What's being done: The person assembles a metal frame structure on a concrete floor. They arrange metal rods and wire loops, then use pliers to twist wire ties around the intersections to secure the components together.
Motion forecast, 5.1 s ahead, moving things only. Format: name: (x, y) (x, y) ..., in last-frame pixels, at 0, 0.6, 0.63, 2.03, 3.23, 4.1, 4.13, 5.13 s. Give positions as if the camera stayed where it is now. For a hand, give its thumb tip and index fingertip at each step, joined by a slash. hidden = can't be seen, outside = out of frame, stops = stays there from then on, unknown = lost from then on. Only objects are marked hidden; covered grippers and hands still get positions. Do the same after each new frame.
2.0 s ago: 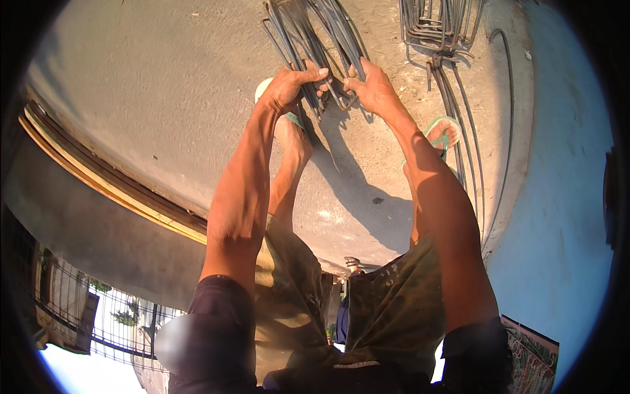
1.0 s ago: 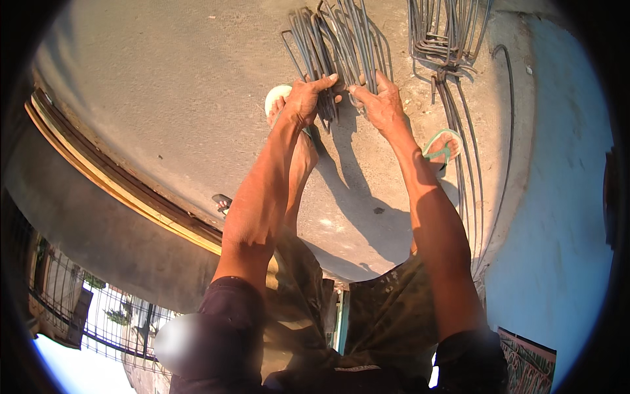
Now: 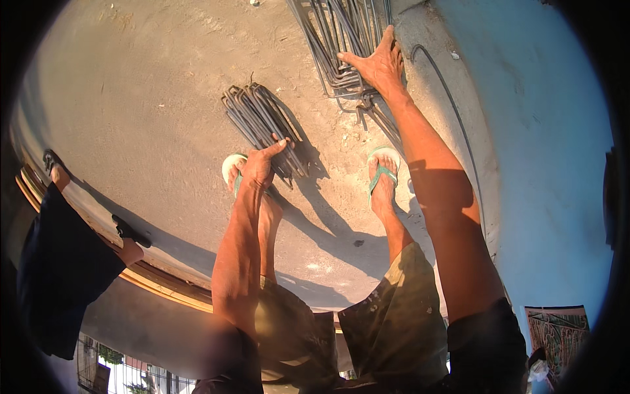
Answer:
bundle of rectangular steel stirrups: (262, 128) (260, 128) (261, 127) (304, 133) (304, 105) (302, 104) (302, 104) (362, 136)
bundle of rectangular steel stirrups: (346, 44) (277, 34) (276, 33) (294, 3) stops
long hooked steel rod: (465, 138) (465, 138) (465, 138) (447, 102) hidden hidden hidden hidden
bundle of long hooked steel rods: (396, 136) (396, 136) (396, 136) (396, 136) (443, 179) (439, 177) (439, 179) (433, 196)
left hand: (284, 141)/(285, 140) (282, 144)/(283, 143) (284, 145)/(284, 144) (321, 159)/(318, 160) (314, 130)/(311, 127) (310, 131)/(307, 128) (311, 131)/(306, 129) (346, 170)/(342, 162)
right hand: (344, 58)/(387, 28) (280, 24)/(333, 16) (285, 30)/(337, 18) (437, 97)/(445, 90) (385, 140)/(393, 126) (384, 137)/(390, 127) (384, 138)/(390, 127) (375, 167)/(377, 155)

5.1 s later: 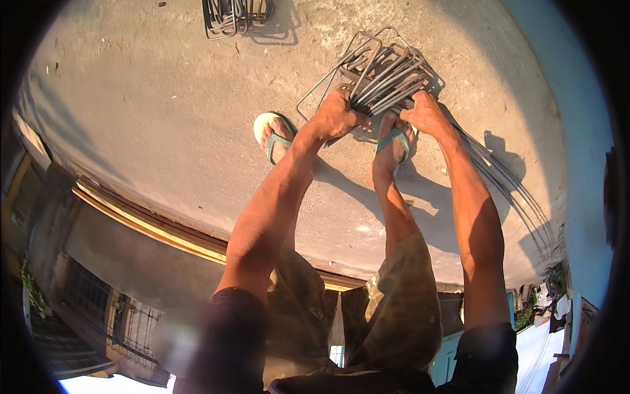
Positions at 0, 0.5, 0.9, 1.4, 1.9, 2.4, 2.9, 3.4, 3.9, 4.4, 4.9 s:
bundle of rectangular steel stirrups: (379, 81) (384, 88) (405, 90) (398, 86) (394, 88) (393, 89) (423, 103) (516, 176) stops
bundle of rectangular steel stirrups: (234, 16) (234, 16) (234, 16) (234, 16) (234, 16) (234, 16) (234, 16) (234, 16) (234, 16) outside outside
bundle of long hooked steel rods: (472, 148) (480, 155) (482, 144) (541, 174) (541, 174) (491, 139) (478, 151) (455, 130) (417, 102) (417, 102) (435, 115)
left hand: (365, 122)/(362, 113) (383, 127)/(384, 118) (399, 132)/(401, 125) (380, 125)/(377, 121) (380, 119)/(378, 115) (367, 98)/(365, 75) (357, 69)/(364, 62) (352, 53)/(361, 43) (297, 46)/(280, 13) outside (288, 5)/(279, 1)
right hand: (408, 116)/(411, 102) (411, 114)/(413, 104) (421, 104)/(421, 88) (369, 92)/(391, 90) (397, 95)/(397, 103) (382, 97)/(384, 105) (413, 111)/(414, 108) (515, 174)/(513, 175) (517, 172)/(532, 171) (430, 111)/(446, 84) (427, 105)/(431, 86)

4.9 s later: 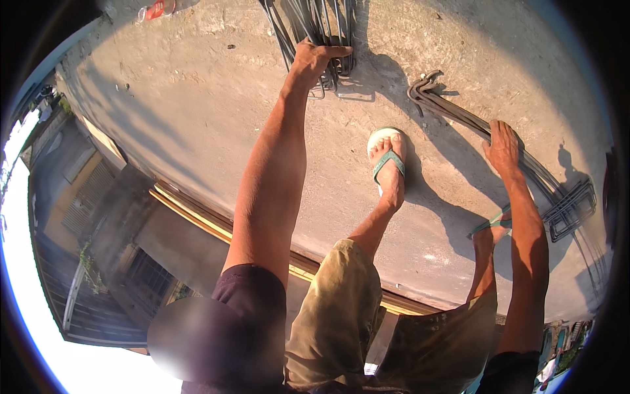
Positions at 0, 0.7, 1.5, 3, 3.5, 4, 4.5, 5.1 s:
bundle of rectangular steel stirrups: (313, 34) (359, 70) (421, 93) (438, 113) (451, 112) (451, 114) (452, 108) (504, 143)
bundle of long hooked steel rods: (502, 143) (505, 141) (514, 147) (525, 166) (531, 168) (534, 171) stops
left hand: (352, 52)/(343, 47) (397, 102)/(388, 93) (437, 140)/(432, 121) (427, 136)/(432, 125) (450, 128)/(447, 124) (446, 141)/(437, 114) (477, 118)/(446, 111) (500, 148)/(488, 138)
right hand: (490, 141)/(493, 122) (489, 139)/(491, 116) (487, 143)/(489, 122) (487, 155)/(489, 129) (491, 154)/(491, 142) (494, 152)/(493, 134) (475, 137)/(477, 117) (500, 155)/(500, 144)

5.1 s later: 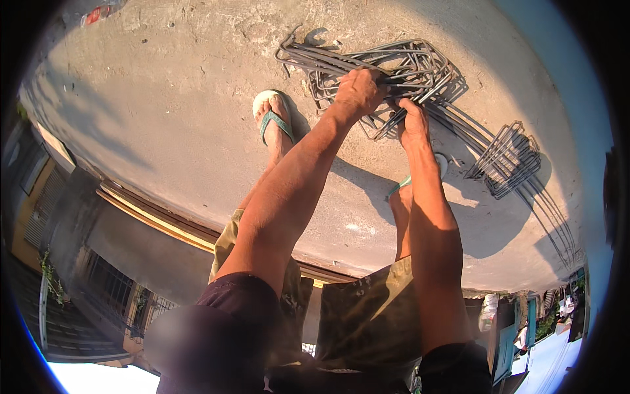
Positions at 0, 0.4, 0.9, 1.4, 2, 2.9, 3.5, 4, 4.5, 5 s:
bundle of rectangular steel stirrups: (506, 160) (506, 160) (506, 160) (506, 160) (506, 160) (506, 160) (506, 160) (506, 160) (506, 160) (495, 152)
bundle of rectangular steel stirrups: (394, 84) (423, 89) (412, 90) (410, 91) (414, 93) (412, 102) (420, 102) (419, 106) (410, 98) (408, 92)
left hand: (392, 91)/(380, 84) (425, 103)/(408, 97) (387, 116)/(381, 117) (380, 107)/(377, 100) (384, 102)/(377, 101) (349, 106)/(347, 104) (394, 120)/(393, 119) (352, 97)/(344, 108) (421, 126)/(412, 112) (415, 118)/(403, 108)
right hand: (401, 103)/(401, 93) (415, 113)/(420, 108) (417, 100)/(420, 97) (402, 100)/(417, 108) (403, 100)/(400, 103) (403, 108)/(404, 106) (409, 111)/(417, 117) (404, 111)/(404, 115) (466, 156)/(478, 152) (493, 174)/(499, 170)

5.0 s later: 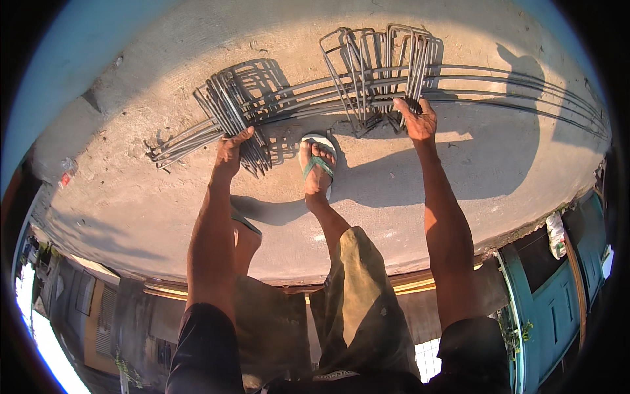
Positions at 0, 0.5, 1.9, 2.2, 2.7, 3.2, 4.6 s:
bundle of rectangular steel stirrups: (384, 79) (384, 78) (383, 75) (382, 73) (375, 72) (372, 65) (512, 98)
bundle of rectangular steel stirrups: (232, 116) (236, 119) (246, 116) (245, 117) (241, 114) (246, 111) (316, 74)
left hand: (250, 130)/(247, 127) (254, 131)/(247, 125) (298, 136)/(266, 131) (285, 134)/(249, 134) (281, 126)/(272, 129) (270, 125)/(266, 134) (348, 97)/(344, 101)
right hand: (405, 102)/(412, 91) (410, 95)/(429, 82) (408, 93)/(410, 82) (374, 94)/(399, 78) (353, 102)/(405, 79) (333, 113)/(388, 79) (516, 97)/(520, 99)

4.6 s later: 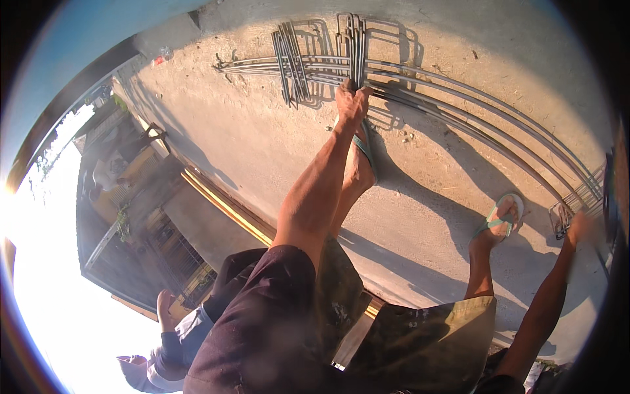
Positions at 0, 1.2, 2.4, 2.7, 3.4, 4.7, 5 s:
bundle of rectangular steel stirrups: (581, 209) (581, 176) hidden hidden hidden hidden hidden
bundle of rectangular steel stirrups: (352, 57) (467, 97) (546, 138) (549, 143) stops
left hand: (373, 90)/(368, 93) (462, 113)/(459, 121) (551, 174)/(537, 155) (574, 238)/(576, 210) (535, 351)/(530, 342) unknown
right hand: (585, 210)/(589, 217) (566, 197)/(578, 203) unknown

